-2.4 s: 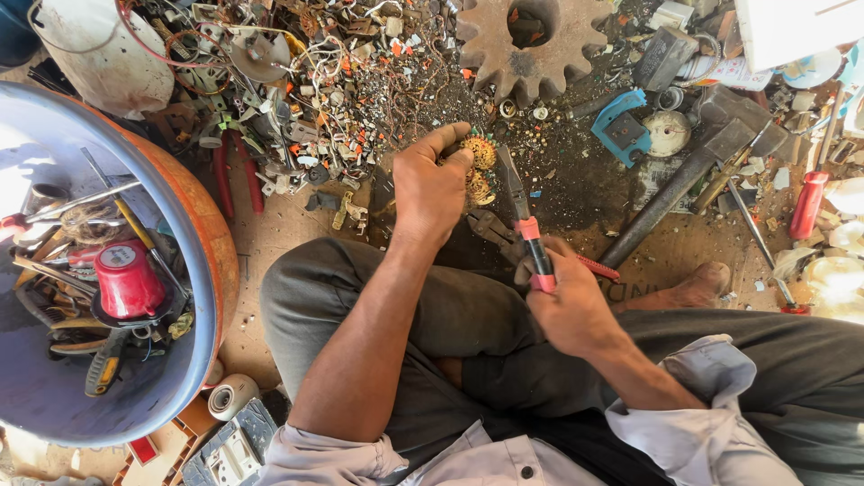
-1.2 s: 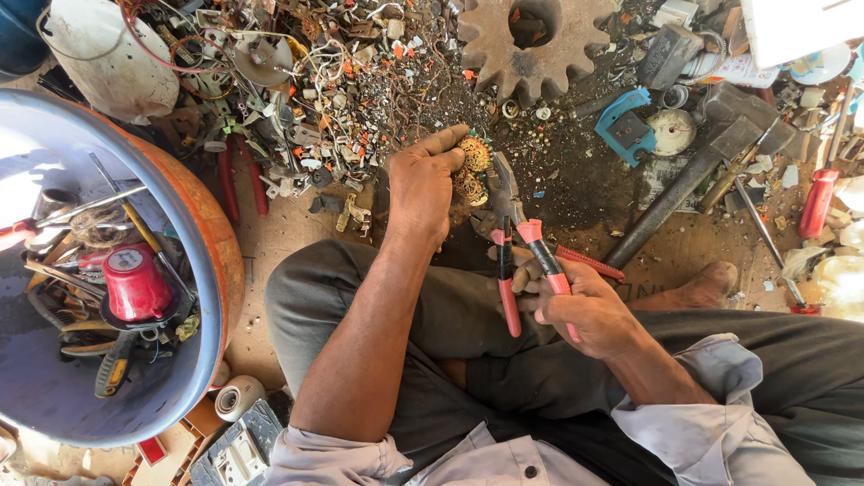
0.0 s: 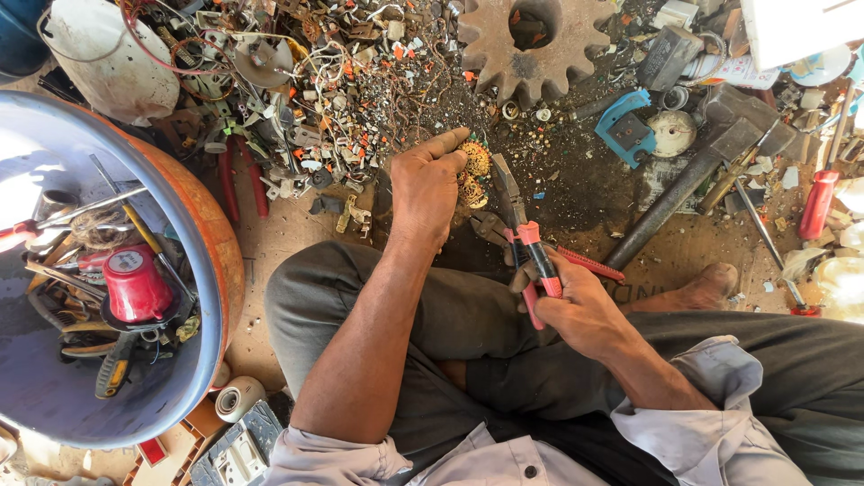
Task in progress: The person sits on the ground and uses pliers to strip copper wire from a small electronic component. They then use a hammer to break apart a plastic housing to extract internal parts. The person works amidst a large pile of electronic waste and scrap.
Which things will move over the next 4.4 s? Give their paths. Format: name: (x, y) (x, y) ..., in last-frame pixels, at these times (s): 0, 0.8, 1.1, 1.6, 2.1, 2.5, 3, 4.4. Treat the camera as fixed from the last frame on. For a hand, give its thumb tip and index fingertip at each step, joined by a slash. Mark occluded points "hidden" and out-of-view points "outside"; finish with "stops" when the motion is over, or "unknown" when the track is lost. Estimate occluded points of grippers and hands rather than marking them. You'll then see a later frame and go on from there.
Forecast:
pliers with pink and black handles: (522, 234) (536, 222) (600, 199) (529, 227) (529, 225) (531, 224) (525, 229) (556, 223)
small copper-wound coil component: (474, 173) (483, 161) (510, 179) (483, 169) (480, 170) (479, 170) (479, 171) hidden
left hand: (462, 153)/(464, 129) (474, 146)/(475, 116) (499, 170)/(512, 144) (471, 152)/(477, 122) (469, 153)/(476, 126) (468, 152)/(475, 125) (470, 152)/(475, 127) (528, 181)/(550, 145)
right hand: (542, 307)/(512, 280) (558, 314)/(544, 287) (580, 263)/(573, 233) (568, 304)/(533, 270) (560, 307)/(519, 268) (552, 310)/(523, 273) (552, 312)/(524, 281) (557, 300)/(547, 277)

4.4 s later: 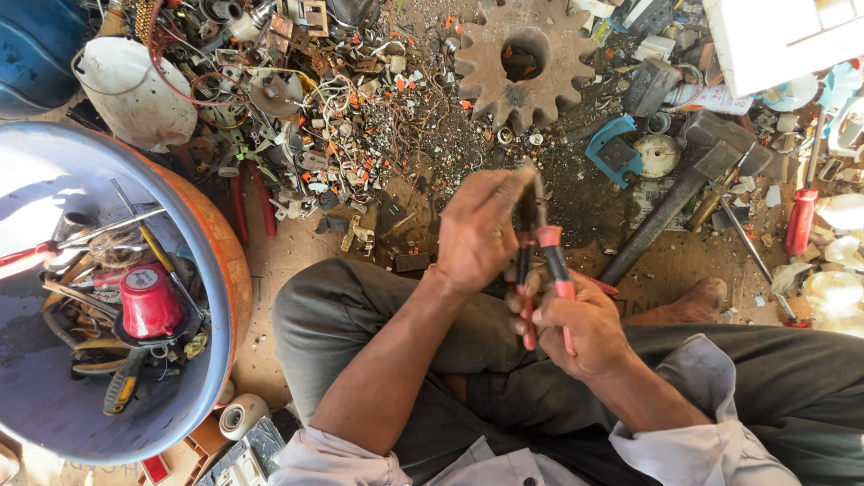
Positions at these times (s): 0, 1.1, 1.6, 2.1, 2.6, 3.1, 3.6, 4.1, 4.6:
pliers with pink and black handles: (539, 239) (528, 244) (519, 244) (522, 243) (529, 231) (588, 194) (523, 232) (523, 238) (526, 225)
small copper-wound coil component: hidden (467, 188) (474, 194) (476, 192) (473, 197) (512, 198) (478, 185) (472, 191) (473, 181)
left hand: (510, 201)/(527, 167) (454, 170)/(457, 146) (464, 177)/(470, 153) (468, 171)/(469, 150) (461, 173)/(459, 160) (499, 182)/(501, 163) (466, 168)/(473, 148) (461, 170)/(469, 150) (464, 164)/(464, 141)
right hand: (543, 312)/(533, 290) (552, 318)/(524, 294) (543, 321)/(518, 294) (537, 296)/(527, 284) (547, 278)/(550, 266) (571, 270)/(568, 249) (544, 308)/(514, 279) (547, 312)/(528, 299) (534, 283)/(529, 258)

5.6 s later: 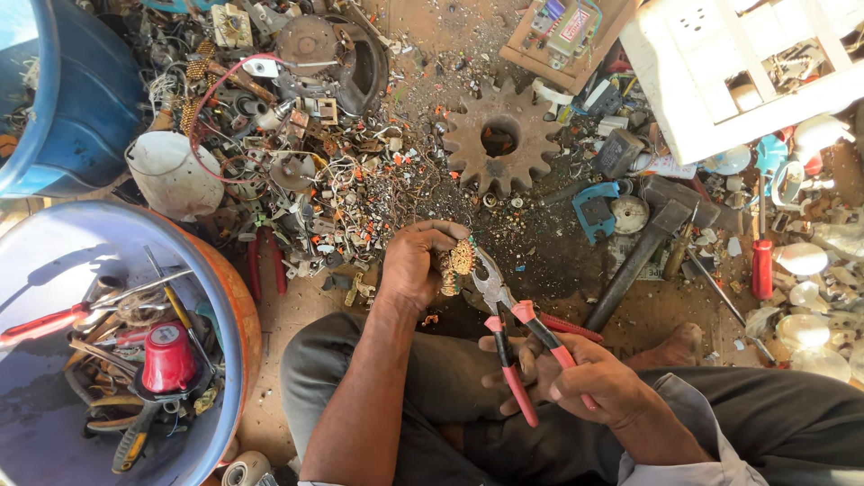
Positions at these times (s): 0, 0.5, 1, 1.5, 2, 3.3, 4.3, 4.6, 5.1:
pliers with pink and black handles: (509, 316) (511, 311) (514, 302) (516, 292) (536, 279) (522, 290) (520, 298) stops
small copper-wound coil component: (458, 265) (457, 263) (465, 262) (471, 263) (470, 248) (471, 247) (468, 257) stops
left hand: (448, 240)/(460, 230) (450, 241)/(465, 232) (468, 249)/(470, 231) (472, 249)/(463, 235) (468, 236)/(467, 221) (471, 248)/(470, 222) (458, 247)/(466, 212) stops
right hand: (566, 391)/(506, 327) (551, 388)/(523, 365) (535, 364)/(524, 354) (535, 340)/(534, 320) (540, 341)/(528, 321) (541, 327)/(546, 318) (552, 363)/(534, 350) stops

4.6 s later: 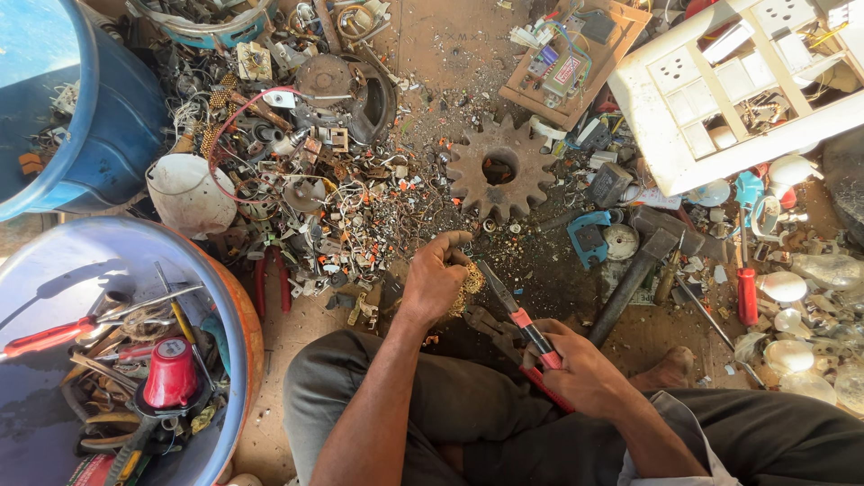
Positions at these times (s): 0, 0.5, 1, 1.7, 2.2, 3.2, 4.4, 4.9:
pliers with pink and black handles: (520, 317) (518, 314) (521, 316) (529, 306) (521, 322) (523, 312) (508, 354) (511, 313)
small copper-wound coil component: (468, 282) (467, 279) (469, 282) (471, 264) (469, 284) (472, 280) (506, 295) (479, 248)
left hand: (460, 270)/(467, 235) (456, 266)/(462, 233) (455, 267)/(463, 235) (470, 267)/(472, 242) (462, 282)/(469, 242) (465, 280)/(472, 253) (510, 302)/(506, 291) (485, 254)/(482, 244)
right hand: (551, 380)/(538, 367) (548, 376)/(533, 367) (551, 378)/(537, 364) (550, 370)/(535, 355) (557, 385)/(539, 371) (546, 365)/(532, 343) (554, 311)/(529, 306) (525, 312)/(536, 302)

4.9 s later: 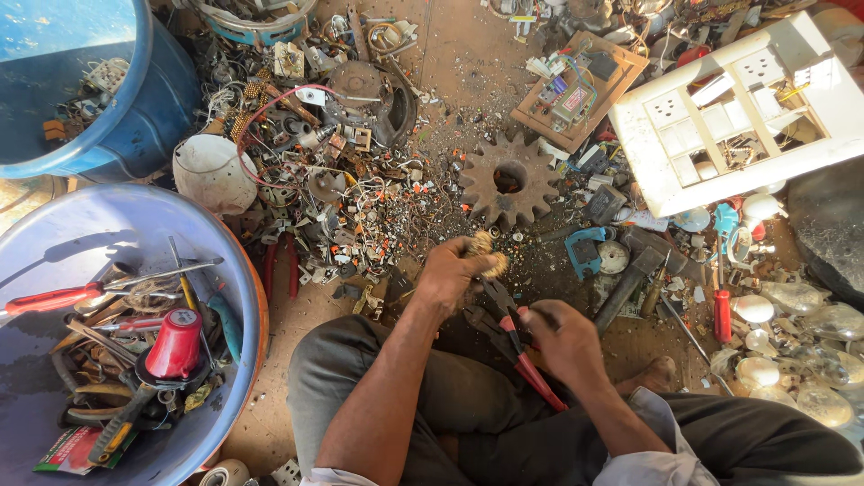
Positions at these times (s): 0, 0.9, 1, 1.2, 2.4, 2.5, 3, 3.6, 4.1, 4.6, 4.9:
pliers with pink and black handles: (513, 319) (511, 297) (509, 298) (509, 297) (507, 302) (508, 302) (507, 301) (524, 294) (511, 299) (513, 302) (520, 306)
small copper-wound coil component: (489, 254) (469, 239) (470, 240) (469, 239) (467, 235) (468, 235) (467, 239) (474, 245) stops
left hand: (494, 260)/(491, 251) (468, 238)/(466, 233) (468, 237)/(467, 232) (467, 240)/(465, 231) (470, 237)/(462, 229) (470, 238)/(462, 230) (471, 239)/(464, 230) (486, 251)/(477, 245) (472, 241)/(465, 232) (475, 242)/(469, 234) (483, 246)/(475, 238)
right hand: (527, 318)/(537, 311) (536, 364)/(508, 309) (536, 367)/(512, 314) (536, 366)/(504, 311) (516, 358)/(502, 314) (512, 356)/(499, 314) (509, 347)/(513, 338) (524, 341)/(533, 310) (514, 350)/(505, 320) (513, 356)/(511, 339) (523, 345)/(524, 325)

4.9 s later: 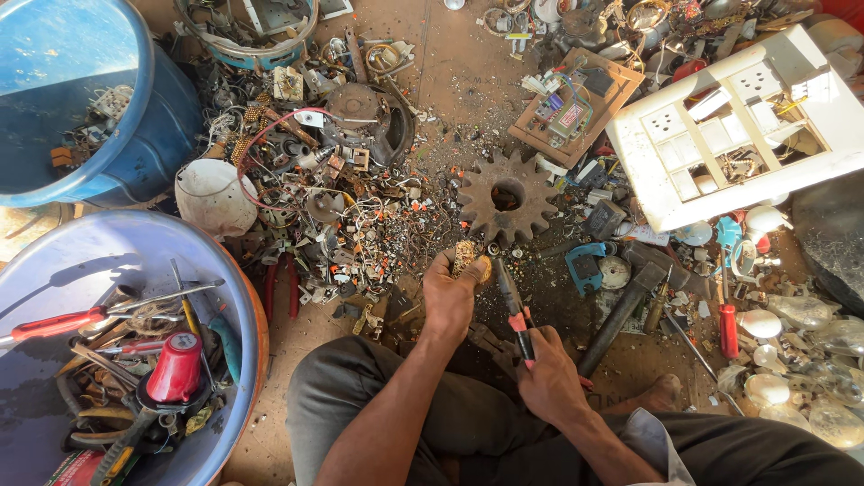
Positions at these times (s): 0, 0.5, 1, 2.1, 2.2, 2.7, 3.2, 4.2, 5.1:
right hand: (524, 361)/(524, 341) (526, 370)/(510, 347) (523, 372)/(510, 349) (513, 376)/(494, 341) (513, 376)/(497, 347) (518, 377)/(502, 350) (520, 375)/(506, 359) (517, 379)/(502, 355) (525, 363)/(521, 355)

